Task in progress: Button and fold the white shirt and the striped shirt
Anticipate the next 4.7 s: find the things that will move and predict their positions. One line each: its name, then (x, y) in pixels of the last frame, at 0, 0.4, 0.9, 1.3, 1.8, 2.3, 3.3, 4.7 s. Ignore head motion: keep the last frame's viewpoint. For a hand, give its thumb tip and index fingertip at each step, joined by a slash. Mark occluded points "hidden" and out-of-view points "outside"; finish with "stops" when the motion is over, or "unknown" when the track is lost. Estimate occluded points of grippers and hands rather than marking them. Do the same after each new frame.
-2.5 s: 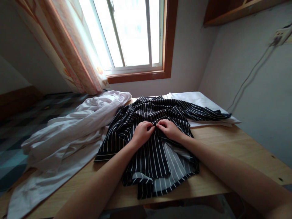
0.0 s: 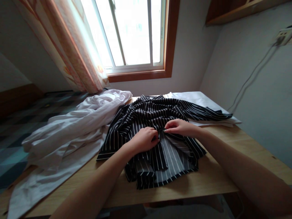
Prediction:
left hand: (159, 141)/(157, 141) (159, 138)/(157, 140) (160, 135)/(157, 139) (161, 134)/(159, 137) (161, 134)/(159, 137) (161, 135)/(160, 138) (163, 128)/(160, 136) (162, 131)/(159, 135)
right hand: (165, 132)/(166, 133) (163, 133)/(163, 134) (162, 133)/(161, 134) (163, 133)/(161, 133) (163, 133)/(160, 134) (160, 136)/(160, 135) (161, 134)/(162, 134) (160, 130)/(162, 135)

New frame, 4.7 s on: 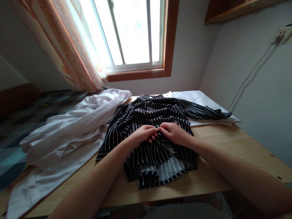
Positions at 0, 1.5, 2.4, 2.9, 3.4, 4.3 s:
black shirt with white stripes: (157, 125) (157, 131) (156, 134) (159, 140) (164, 146) (161, 149)
left hand: (162, 130)/(158, 134) (152, 129)/(151, 131) (139, 165)/(146, 153) (136, 192)/(150, 192) (152, 171)/(158, 174) (144, 140)/(140, 130)
right hand: (160, 129)/(162, 134) (169, 162)/(163, 159) (183, 122)/(187, 124) (201, 111)/(200, 111) (199, 132)/(196, 129) (167, 127)/(165, 120)

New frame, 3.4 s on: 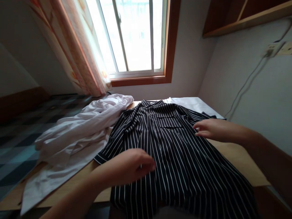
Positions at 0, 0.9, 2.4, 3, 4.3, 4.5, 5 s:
black shirt with white stripes: (162, 148) (160, 151) (159, 156) (161, 155) stops
left hand: (150, 168)/(155, 171) (144, 142)/(141, 133) (154, 122)/(151, 117) unknown
right hand: (195, 136)/(192, 133) (166, 131)/(165, 124) (161, 124)/(160, 119) (187, 110)/(186, 108) (191, 106)/(192, 105) (188, 111)/(188, 110) (168, 108)/(170, 108)

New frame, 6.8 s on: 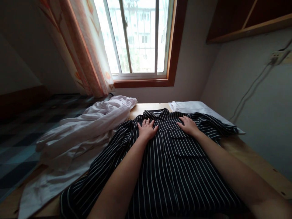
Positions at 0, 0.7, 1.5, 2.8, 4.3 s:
left hand: (158, 126)/(154, 121) (158, 124)/(154, 118) (149, 123)/(144, 118) (144, 120)/(139, 120) unknown
right hand: (178, 122)/(180, 117) (160, 130)/(161, 124) unknown

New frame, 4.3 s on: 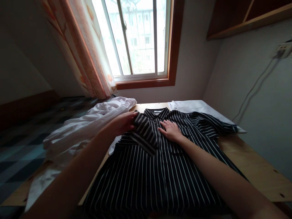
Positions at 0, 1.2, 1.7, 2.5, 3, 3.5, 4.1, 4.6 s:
right hand: (159, 127)/(160, 122) (166, 133)/(170, 131) (168, 129)/(173, 132) (167, 130)/(171, 133) (165, 132)/(172, 135) stops

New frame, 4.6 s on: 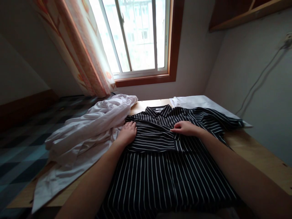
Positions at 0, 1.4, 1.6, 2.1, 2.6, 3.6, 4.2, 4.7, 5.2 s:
left hand: (136, 128)/(136, 123) (142, 122)/(135, 118) (143, 123)/(136, 118) (141, 122)/(135, 117) (146, 126)/(142, 120) (143, 124)/(139, 119) (140, 124)/(137, 119) stops
right hand: (170, 130)/(176, 134) (165, 130)/(169, 126) (165, 130)/(165, 126) (166, 130)/(164, 129) (166, 132)/(163, 132) (163, 146)/(166, 146) (162, 145)/(165, 146) (162, 145)/(165, 145) (169, 121)/(167, 120)

